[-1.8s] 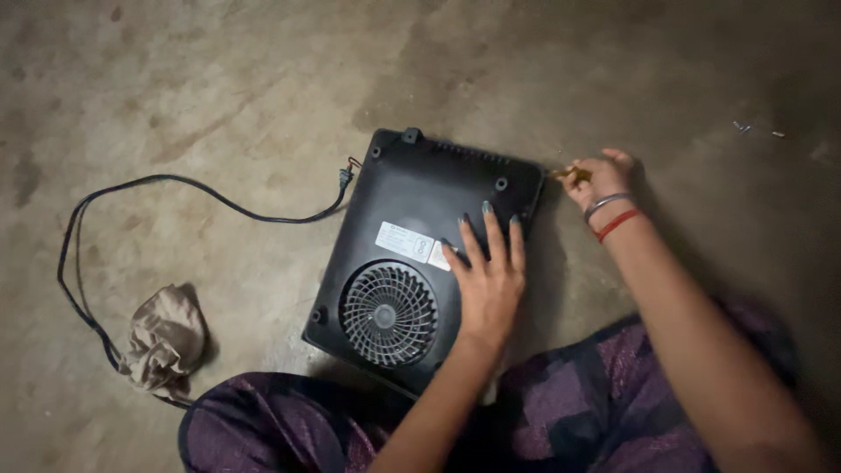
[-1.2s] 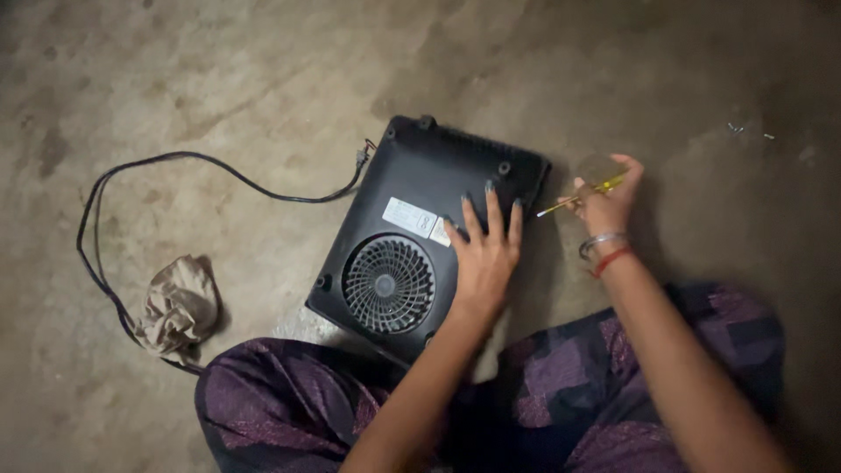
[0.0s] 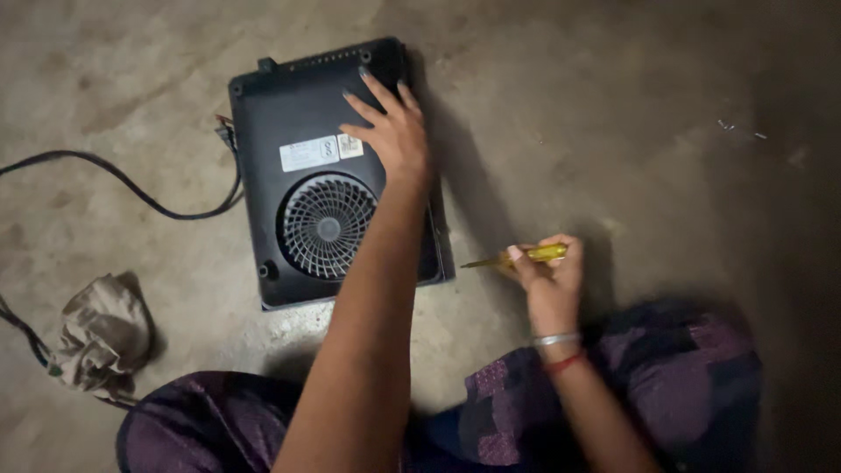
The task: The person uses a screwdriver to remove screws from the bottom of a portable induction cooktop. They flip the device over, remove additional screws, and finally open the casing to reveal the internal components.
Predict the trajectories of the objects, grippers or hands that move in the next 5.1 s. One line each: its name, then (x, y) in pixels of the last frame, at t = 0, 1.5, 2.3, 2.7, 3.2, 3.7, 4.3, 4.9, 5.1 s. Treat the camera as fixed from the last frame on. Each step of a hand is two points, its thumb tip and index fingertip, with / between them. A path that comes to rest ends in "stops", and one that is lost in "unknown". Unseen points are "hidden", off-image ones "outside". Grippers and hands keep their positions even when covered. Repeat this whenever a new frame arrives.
yellow screwdriver: (518, 256) (423, 287) (514, 270) (515, 304) (434, 327) stops
black cooktop base casing with fan and coil: (339, 177) (318, 175) (146, 222) (48, 249) outside outside outside (70, 280) (97, 275)
black glass cooktop top panel: hidden hidden (383, 164) (383, 164) (383, 164) (387, 162) (440, 175) (456, 169) (456, 173)
left hand: (400, 113)/(397, 80) (403, 98)/(394, 69) (293, 91)/(290, 72) (227, 106)/(205, 45) (170, 242)/(118, 164) (184, 243)/(118, 178) (66, 263)/(30, 198) (110, 289)/(90, 239) (119, 295)/(112, 248)
right hand: (515, 251)/(541, 241) (456, 283)/(456, 274) (527, 258)/(539, 231) (531, 273)/(551, 246) (429, 286)/(432, 256) (434, 225)/(438, 207) (528, 237)/(535, 219) (537, 238)/(549, 228) (542, 239)/(557, 233)

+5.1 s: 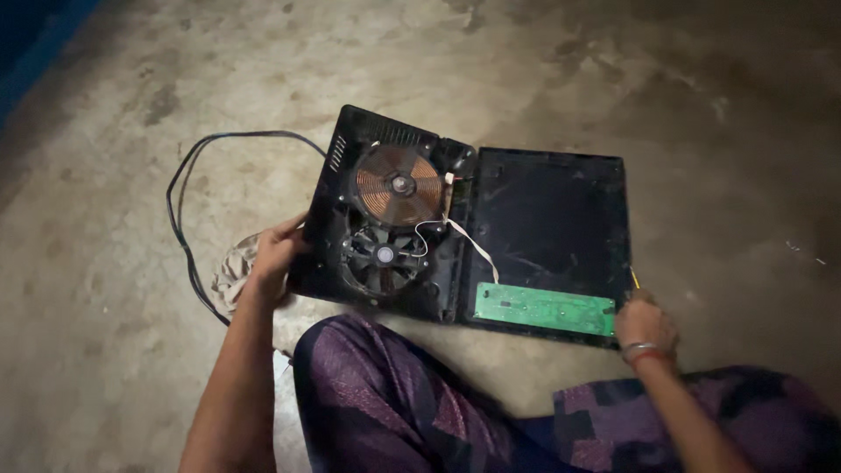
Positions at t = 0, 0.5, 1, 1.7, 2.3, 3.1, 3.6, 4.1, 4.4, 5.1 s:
black cooktop base casing with fan and coil: (384, 217) (387, 231) (368, 228) stops
black glass cooktop top panel: (547, 244) (561, 238) (551, 200) (438, 202) (438, 210) (450, 211) stops
left hand: (306, 251)/(315, 214) (318, 256)/(311, 236) (420, 261)/(415, 238) (390, 244)/(395, 226) (379, 246)/(391, 245) (388, 248)/(387, 248) stops
right hand: (629, 304)/(639, 303) (636, 296)/(646, 301) (624, 225)/(638, 223) (407, 270)/(406, 256) (508, 336)/(511, 288) (500, 342)/(495, 284) (514, 347)/(500, 285) (527, 340)/(498, 283) (520, 344)/(498, 282) (519, 344)/(499, 281)

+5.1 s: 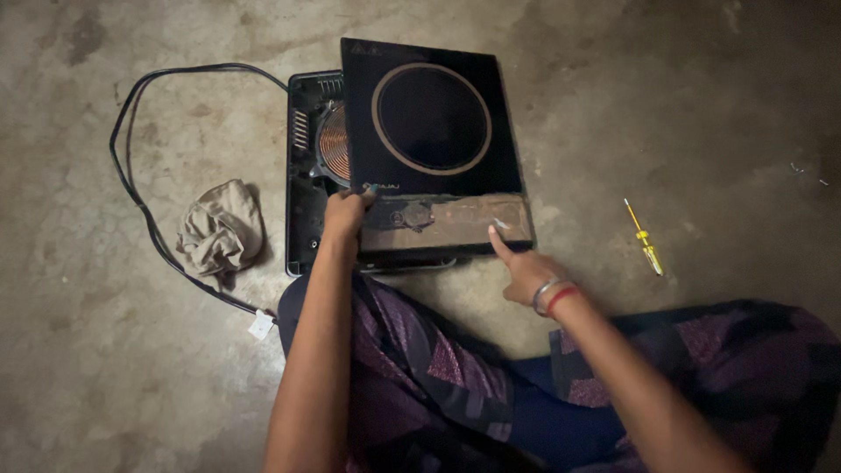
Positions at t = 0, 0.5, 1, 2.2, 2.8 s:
black glass cooktop top panel: (435, 151) (437, 149) (436, 146) (487, 96) (547, 148)
left hand: (371, 192)/(369, 193) (372, 194)/(368, 192) (372, 192)/(370, 191) (472, 139)/(482, 135) (471, 236)/(478, 206)
right hand: (516, 290)/(493, 226) (512, 289)/(498, 226) (517, 290)/(495, 227) (505, 252)/(518, 233) (504, 263)/(501, 257)

